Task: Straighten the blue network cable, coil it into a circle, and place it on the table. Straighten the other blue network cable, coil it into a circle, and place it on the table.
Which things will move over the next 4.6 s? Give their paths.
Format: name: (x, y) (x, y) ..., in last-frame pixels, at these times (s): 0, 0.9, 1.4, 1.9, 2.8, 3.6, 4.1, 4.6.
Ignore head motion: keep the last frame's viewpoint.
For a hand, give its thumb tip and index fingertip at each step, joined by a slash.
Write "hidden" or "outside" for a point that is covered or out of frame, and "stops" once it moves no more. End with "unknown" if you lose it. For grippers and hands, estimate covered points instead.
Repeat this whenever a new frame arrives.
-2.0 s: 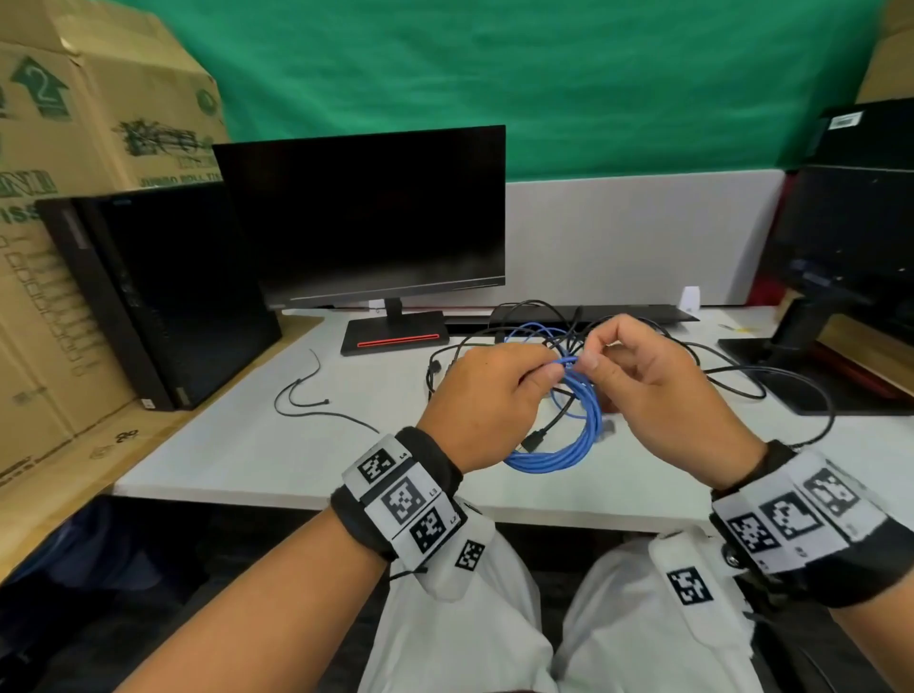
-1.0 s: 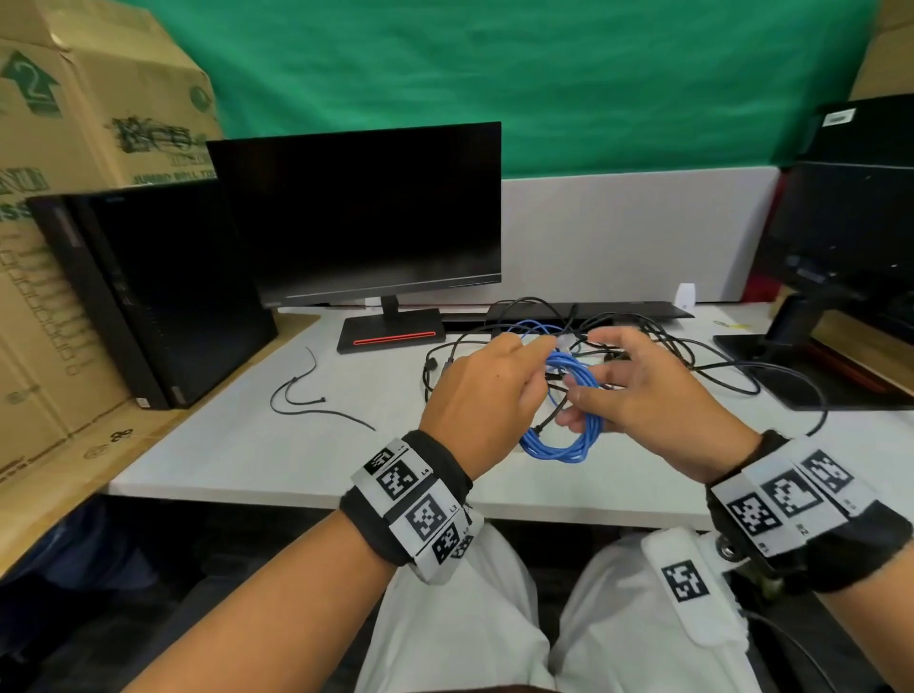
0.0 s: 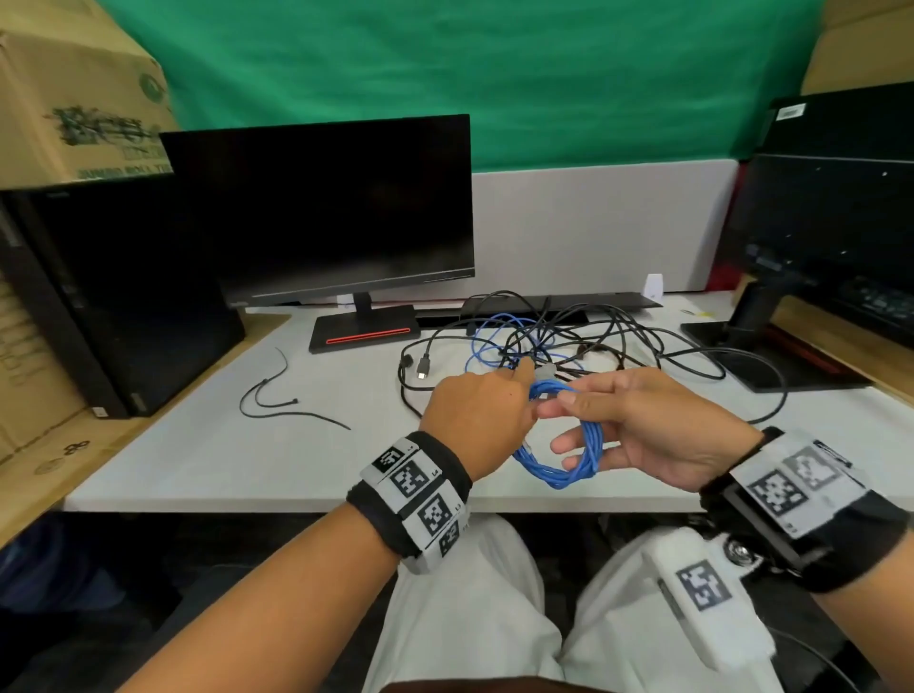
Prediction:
blue network cable: (558, 433) (600, 413) (634, 409) (761, 431) (709, 350) stops
blue network cable: (507, 343) (507, 343) (507, 343) (507, 343) (522, 348) (497, 325) (474, 295) (518, 329)
tangle of black cables: (586, 343) (586, 343) (586, 343) (586, 343) (545, 347) (554, 337) (548, 335) (545, 334)
left hand: (546, 388)/(529, 369) (571, 383)/(555, 403) (614, 380)/(592, 400) (640, 329)/(621, 351) (484, 334)/(493, 324) (467, 280)/(474, 297) (451, 253)/(455, 276) (489, 359)/(498, 351)
right hand: (554, 403)/(544, 406) (601, 385)/(586, 395) (653, 414)/(662, 426) (789, 438)/(795, 451) (544, 322)/(552, 333) (530, 364)/(538, 365) (532, 357)/(536, 361) (530, 357)/(528, 357)

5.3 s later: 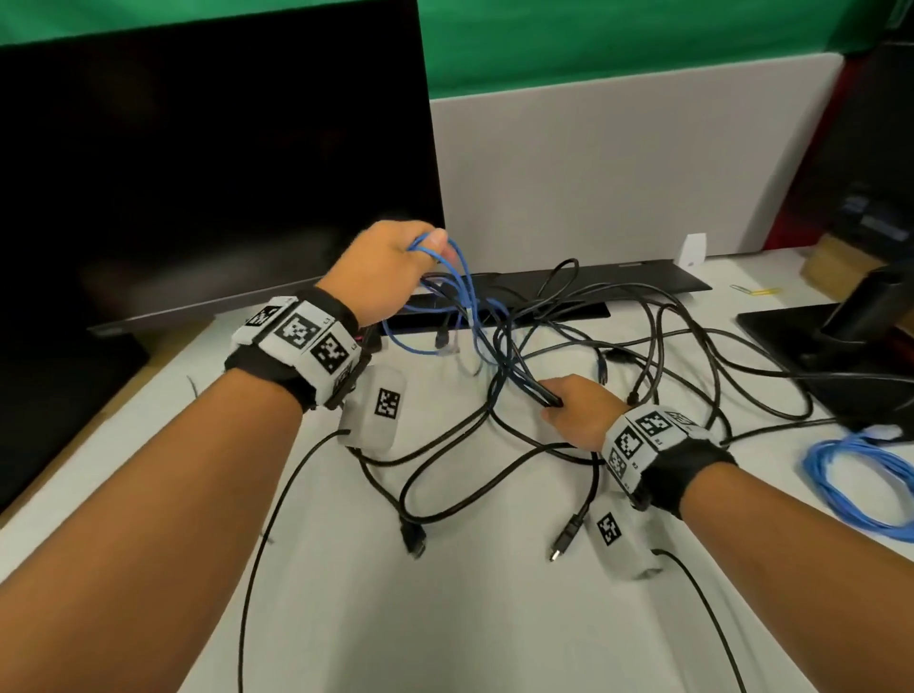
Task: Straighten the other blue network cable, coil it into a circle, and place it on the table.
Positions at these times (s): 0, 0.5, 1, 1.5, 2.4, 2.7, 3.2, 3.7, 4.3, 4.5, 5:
blue network cable: (450, 307) (423, 286) (407, 305) (458, 296) (341, 366) (354, 382) (404, 398) (492, 250) (527, 253) (495, 302) (462, 590)
tangle of black cables: (564, 383) (575, 382) (585, 393) (555, 415) (555, 405) (544, 415) (525, 418) (552, 422) (595, 443) stops
left hand: (437, 227)/(448, 263) (405, 175)/(426, 213) (377, 166)/(429, 197) (417, 360)/(410, 337) (405, 218)/(432, 232) (398, 243)/(411, 251) (345, 360)/(398, 272) (463, 344)/(469, 311) (355, 401)/(372, 370) (359, 352)/(390, 325) (428, 436)/(453, 378)
right hand: (549, 405)/(531, 405) (522, 414)/(533, 354) (443, 360)/(453, 360) (559, 98)/(577, 137) (485, 353)/(470, 338) (477, 343)/(464, 353) (504, 286)/(498, 281) (601, 85)/(585, 99) (728, 80)/(704, 65) (672, 163)/(645, 153) (622, 400)/(591, 404)

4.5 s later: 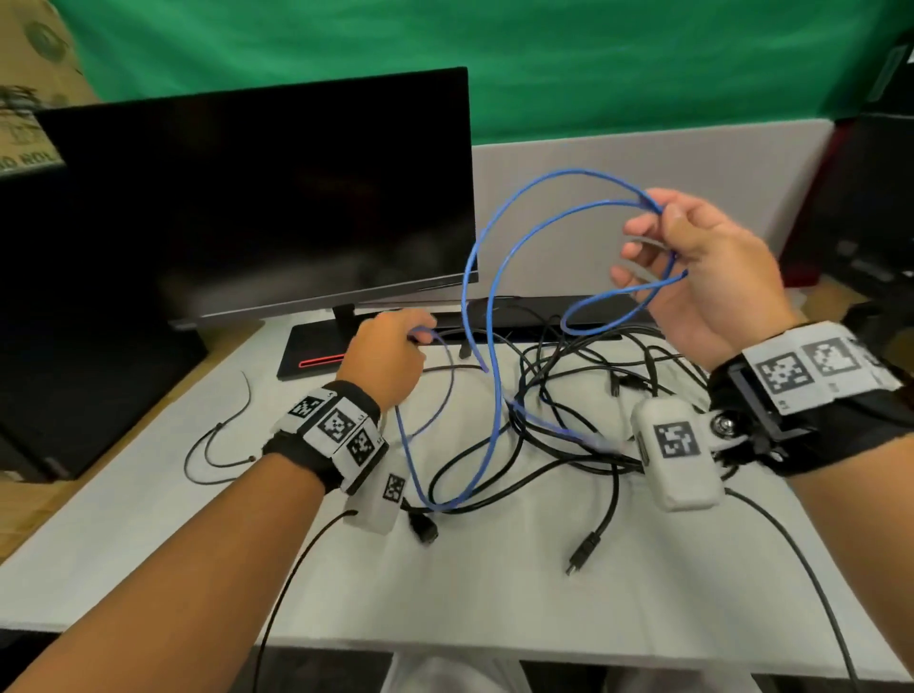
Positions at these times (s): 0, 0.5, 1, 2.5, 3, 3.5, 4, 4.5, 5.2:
blue network cable: (521, 307) (494, 466) outside outside outside outside outside outside (538, 665)
left hand: (403, 349)/(430, 328) (476, 380)/(494, 345) (578, 605)/(681, 637) (559, 617)/outside (521, 598)/outside (527, 683)/outside (441, 628)/(441, 669) (500, 556)/(538, 638) (567, 657)/outside
right hand: (664, 206)/(643, 197) (617, 376)/(593, 378) (631, 599)/(599, 615) (576, 606)/(506, 615) outside/(488, 539) outside (644, 492)/(661, 561) outside (575, 555)/(667, 580)

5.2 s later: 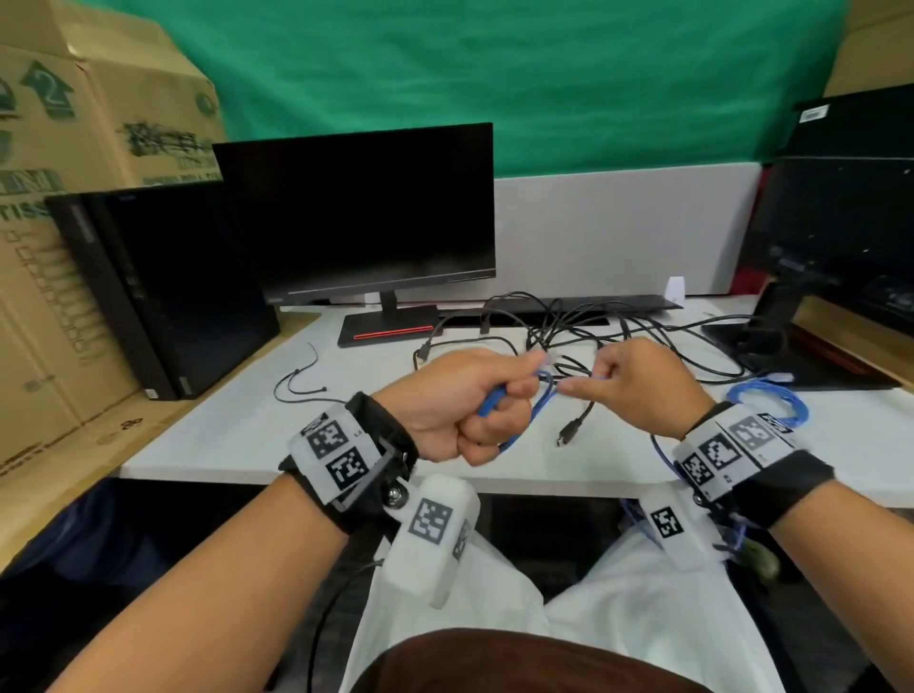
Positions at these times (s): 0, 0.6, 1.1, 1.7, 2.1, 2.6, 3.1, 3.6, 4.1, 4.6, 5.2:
blue network cable: (531, 404) (539, 453) (523, 454) (510, 482) (503, 472) (492, 463) (502, 451) (463, 509) (483, 467) (578, 429) (554, 409)
left hand: (542, 348)/(508, 387) (484, 316)/(517, 357) (491, 299)/(480, 368) (508, 320)/(480, 375) (481, 286)/(465, 346) (442, 275)/(447, 334) (467, 300)/(450, 353) (403, 314)/(422, 355) (417, 259)/(439, 315) (520, 358)/(483, 411) (487, 309)/(501, 346)
right hand: (556, 379)/(611, 392) (509, 407)/(490, 399) (526, 454)/(529, 448) (515, 410)/(502, 384) (514, 482)/(500, 471) (511, 486)/(489, 450) (519, 458)/(535, 457) (558, 537)/(534, 550) (512, 503)/(498, 480) (589, 324)/(600, 358) (481, 445)/(504, 483)

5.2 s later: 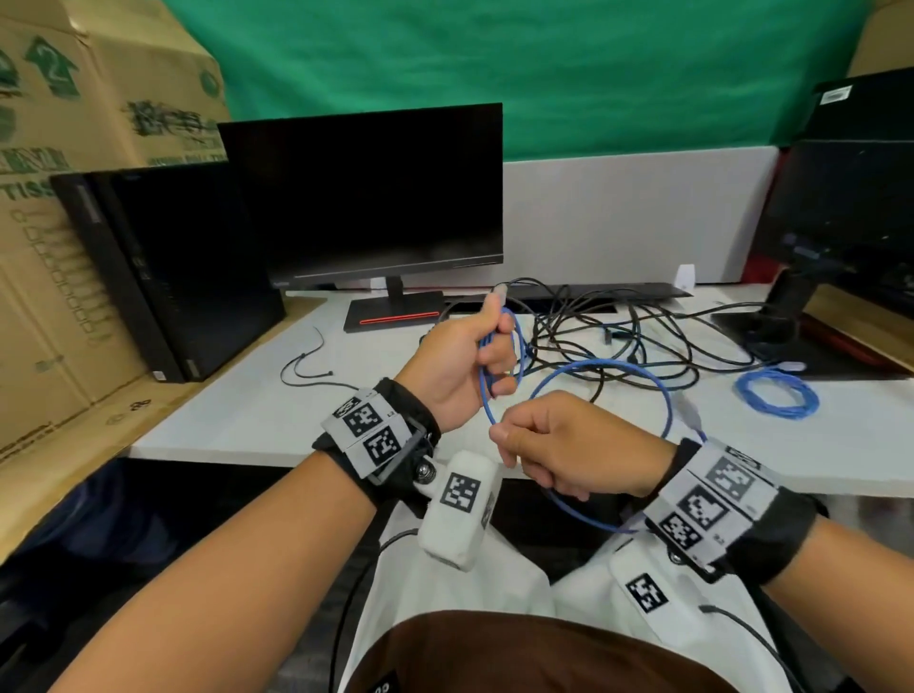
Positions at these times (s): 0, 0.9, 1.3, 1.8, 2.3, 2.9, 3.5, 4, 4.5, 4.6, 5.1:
blue network cable: (564, 393) (575, 363) (529, 365) (452, 338) (525, 336) (539, 358) (497, 364) (493, 338) (543, 363) (529, 355) (546, 361)
left hand: (497, 292)/(511, 329) (533, 385)/(508, 425) (472, 295)/(494, 347) (453, 295)/(465, 325) (494, 259)/(490, 310) (540, 356)/(529, 406) (516, 351)/(534, 366) (468, 273)/(460, 323) (516, 289)/(475, 350) (510, 285)/(477, 345) (530, 299)/(536, 337)
right hand: (489, 428)/(512, 466) (562, 340)/(597, 366) (525, 394)/(522, 413) (487, 380)/(526, 397) (522, 416)/(561, 450) (605, 314)/(605, 340) (517, 410)/(517, 415) (563, 406)/(573, 421) (554, 360)/(526, 336) (554, 345)/(519, 332) (539, 355)/(532, 361)

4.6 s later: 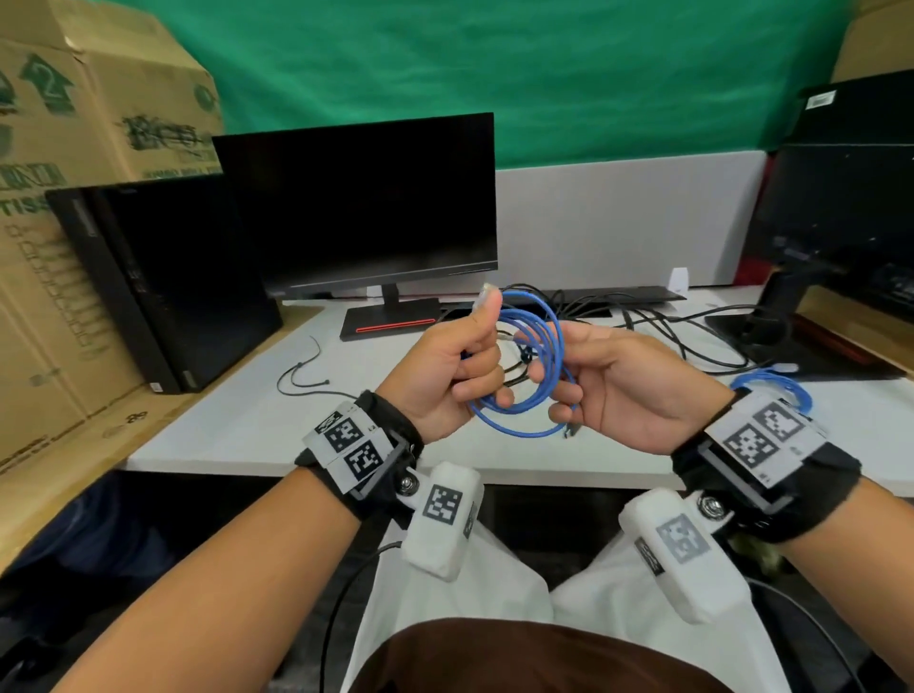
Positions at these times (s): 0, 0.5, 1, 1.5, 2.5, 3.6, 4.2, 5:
blue network cable: (520, 361) (537, 367) (531, 369) (521, 386) (532, 388) (515, 342) (535, 379) (539, 392)
left hand: (499, 293)/(468, 353) (520, 307)/(526, 344) (518, 312)/(530, 335) (516, 315)/(522, 360) (523, 346)/(505, 369) (472, 285)/(482, 321) (515, 332)/(521, 354) (522, 348)/(513, 379)
right hand: (544, 352)/(510, 339) (531, 361)/(524, 368) (540, 364)/(534, 353) (544, 382)/(552, 387) (541, 397)/(561, 407) (568, 350)/(547, 347) (528, 367)/(534, 328) (603, 262)/(597, 267)

